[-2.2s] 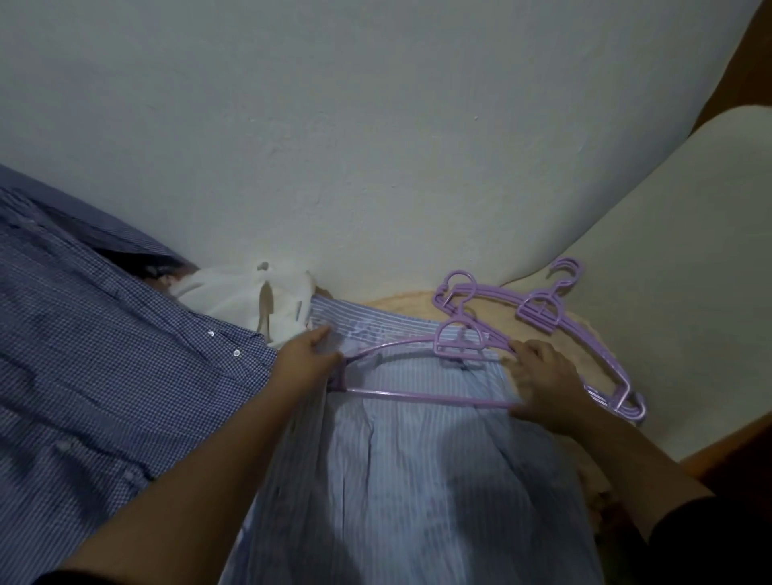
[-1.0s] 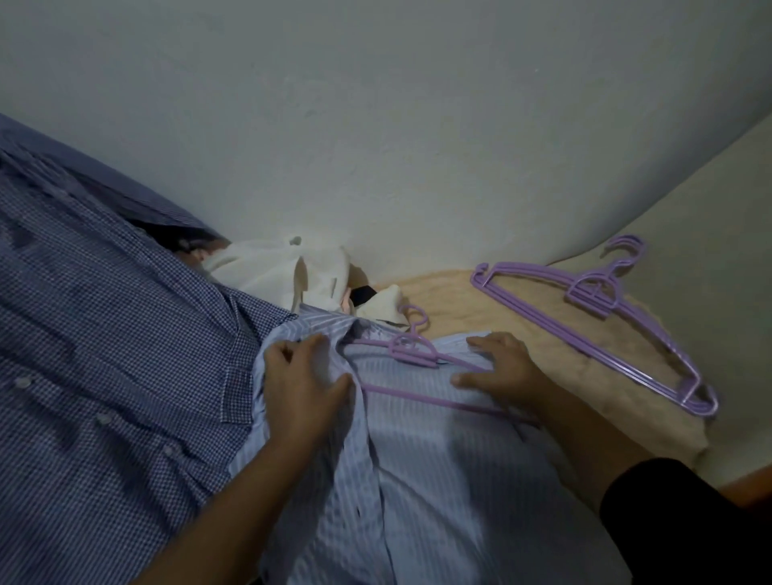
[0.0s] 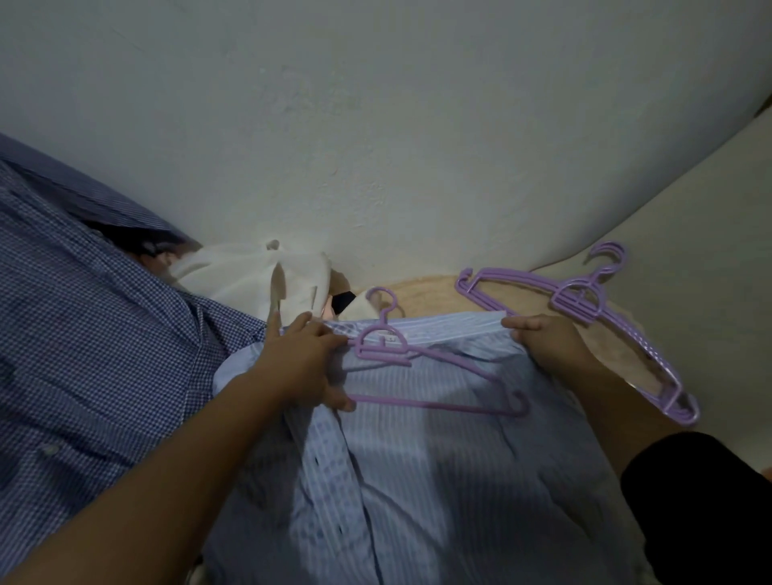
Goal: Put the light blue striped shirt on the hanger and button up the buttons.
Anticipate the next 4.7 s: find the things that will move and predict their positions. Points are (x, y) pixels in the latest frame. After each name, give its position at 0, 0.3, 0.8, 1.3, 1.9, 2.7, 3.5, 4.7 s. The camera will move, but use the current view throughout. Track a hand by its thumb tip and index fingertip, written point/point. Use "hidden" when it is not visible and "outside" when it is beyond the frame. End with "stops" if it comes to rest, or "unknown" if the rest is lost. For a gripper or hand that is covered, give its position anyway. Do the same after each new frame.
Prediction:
light blue striped shirt: (410, 464) (418, 450) (415, 443) (415, 470) (411, 464) (391, 451) (414, 451) (416, 457)
purple plastic hanger: (384, 362) (385, 344) (427, 307) (407, 354) (405, 351) (402, 341) (413, 341) (410, 346)
left hand: (357, 404)/(352, 334) (364, 388)/(351, 326) (409, 354)/(390, 281) (379, 401)/(332, 379) (403, 424)/(369, 402) (376, 373)/(341, 352) (415, 365)/(390, 356) (417, 375)/(400, 366)
right hand: (514, 334)/(505, 323) (520, 306)/(510, 291) (452, 302)/(446, 282) (454, 413)/(467, 385) (429, 394)/(413, 385) (409, 355)/(406, 355) (429, 353)/(422, 364) (427, 376)/(420, 379)

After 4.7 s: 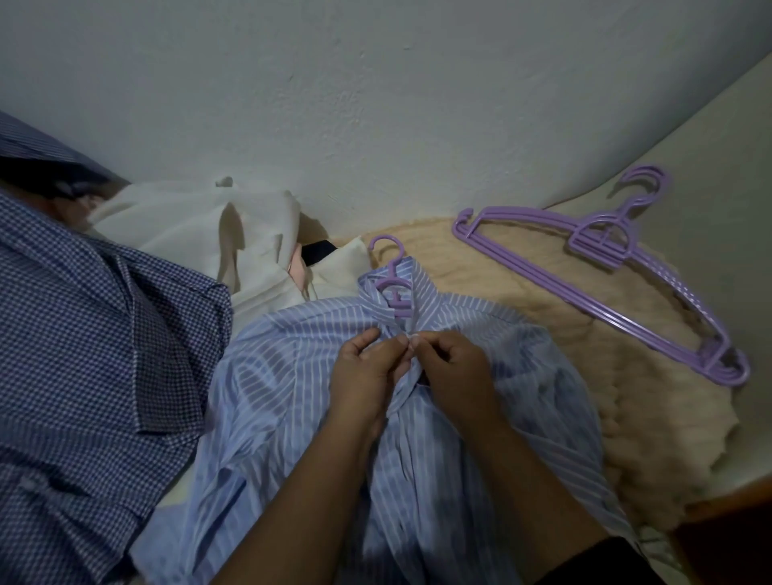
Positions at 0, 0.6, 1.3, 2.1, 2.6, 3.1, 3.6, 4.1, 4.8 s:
light blue striped shirt: (404, 434) (408, 441) (412, 443) (412, 460) (403, 483) (399, 491) (402, 478) (405, 479) (410, 483)
purple plastic hanger: (397, 302) (393, 293) (386, 276) (386, 268) stops
left hand: (405, 337)/(384, 327) (406, 347)/(380, 322) (419, 353)/(392, 331) (409, 398)/(387, 375) (388, 395)/(370, 377) (396, 383)/(378, 360) (402, 382)/(376, 360) (407, 383)/(382, 364) (419, 391)/(387, 362)
right hand: (417, 338)/(409, 341) (409, 344)/(408, 350) (413, 341)/(411, 355) (433, 397)/(435, 367) (440, 386)/(428, 385) (423, 391)/(416, 396) (429, 391)/(422, 394) (433, 382)/(420, 391) (416, 377)/(412, 398)

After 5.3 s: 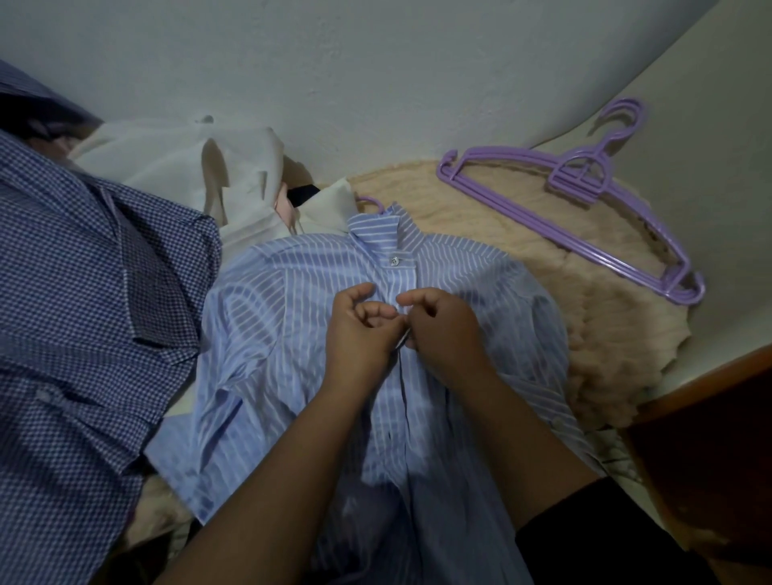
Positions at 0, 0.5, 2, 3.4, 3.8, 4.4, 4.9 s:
light blue striped shirt: (392, 392) (388, 392) (406, 401) (403, 387) (404, 389) (406, 402) (407, 402)
left hand: (403, 316)/(375, 285) (401, 308)/(378, 282) (412, 376)/(377, 347) (391, 377)/(363, 352) (389, 363)/(372, 345) (415, 378)/(389, 355) (414, 368)/(386, 352)
right hand: (411, 307)/(395, 302) (415, 299)/(398, 296) (437, 367)/(429, 345) (418, 364)/(440, 363) (424, 364)/(435, 366) (417, 360)/(408, 346) (422, 356)/(412, 345)

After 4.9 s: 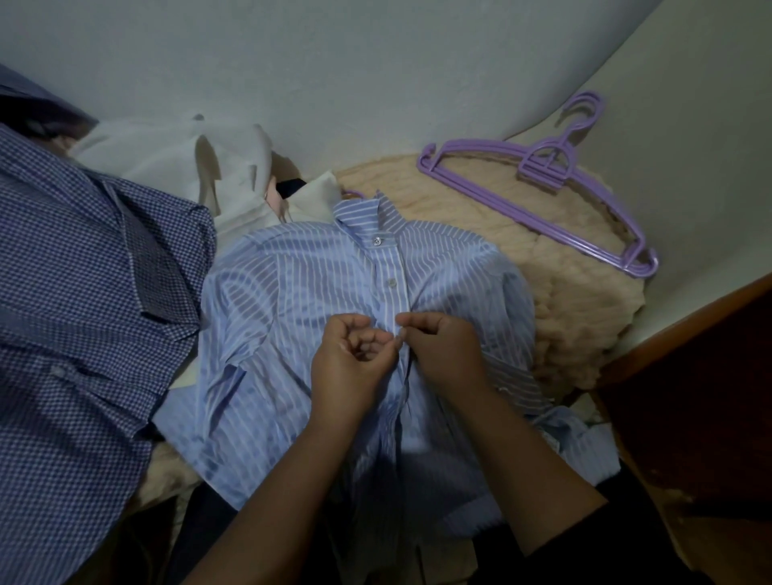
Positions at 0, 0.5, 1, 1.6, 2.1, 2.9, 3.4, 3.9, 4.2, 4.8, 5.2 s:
light blue striped shirt: (392, 368) (384, 362) (366, 345) (356, 293) (366, 298) (365, 293) (358, 292) stops
left hand: (397, 337)/(371, 323) (384, 326)/(368, 309) (328, 308)/(308, 271) (314, 209)/(291, 180) (351, 292)/(329, 257) (359, 305)/(334, 281) (358, 309)/(333, 287) (354, 305)/(341, 285) (369, 307)/(344, 288) (378, 322)/(360, 301) (372, 327)/(354, 318)
right hand: (405, 328)/(395, 319) (394, 321)/(394, 308) (394, 297)/(399, 273) (378, 213)/(366, 215) (413, 290)/(419, 287) (376, 298)/(400, 276) (373, 297)/(394, 278) (378, 302)/(375, 283) (379, 303)/(369, 288) (386, 311)/(373, 306) (386, 321)/(376, 316)

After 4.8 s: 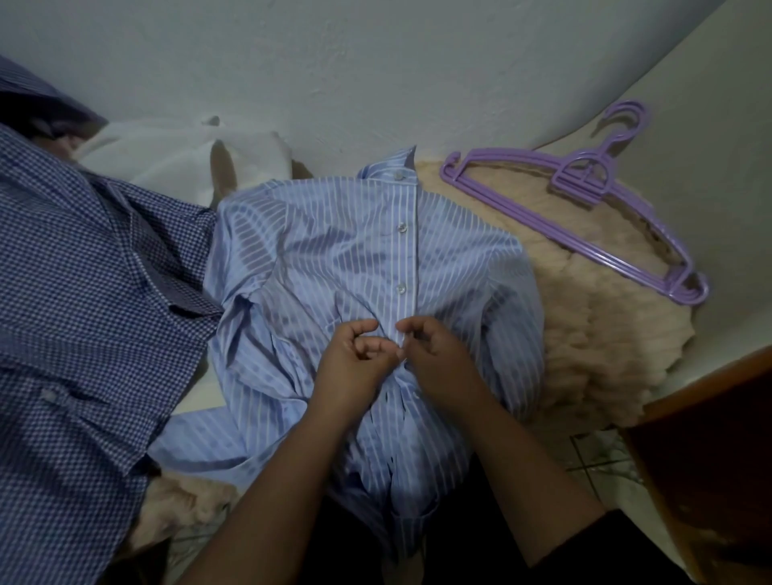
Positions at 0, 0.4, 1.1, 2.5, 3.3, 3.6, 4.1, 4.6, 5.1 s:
light blue striped shirt: (376, 311) (378, 315) (374, 312) (371, 324) stops
left hand: (399, 346)/(380, 322) (392, 352)/(373, 340) (408, 355)/(402, 347) (388, 373)/(394, 366) (391, 377)/(376, 358) (392, 379)/(376, 361) (399, 384)/(379, 360) (395, 379)/(381, 358) (369, 380)/(340, 332)
right hand: (407, 334)/(395, 329) (407, 345)/(396, 339) (421, 292)/(417, 276) (408, 367)/(403, 356) (390, 385)/(373, 359) (399, 367)/(385, 354) (406, 377)/(395, 368) (405, 376)/(397, 374) (408, 359)/(414, 327)

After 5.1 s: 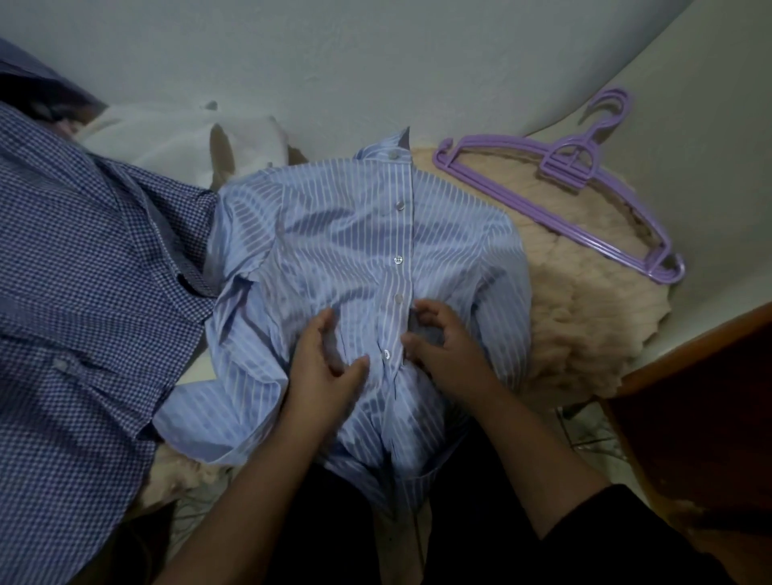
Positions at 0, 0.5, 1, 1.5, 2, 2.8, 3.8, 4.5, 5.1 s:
light blue striped shirt: (368, 304) (368, 303) (371, 287) (367, 300) (366, 310) stops
left hand: (365, 354)/(337, 309) (326, 315)/(304, 279) (342, 277)/(321, 236) (394, 365)/(367, 338) (382, 367)/(349, 361) (376, 363)/(351, 354) (376, 373)/(347, 359) (380, 367)/(351, 355) (385, 351)/(353, 331)
right hand: (401, 333)/(407, 304) (414, 324)/(418, 293) (429, 266)/(430, 243) (408, 337)/(425, 307) (393, 345)/(408, 331) (395, 348)/(418, 334) (394, 358)/(404, 358) (393, 354)/(378, 339) (408, 303)/(396, 292)

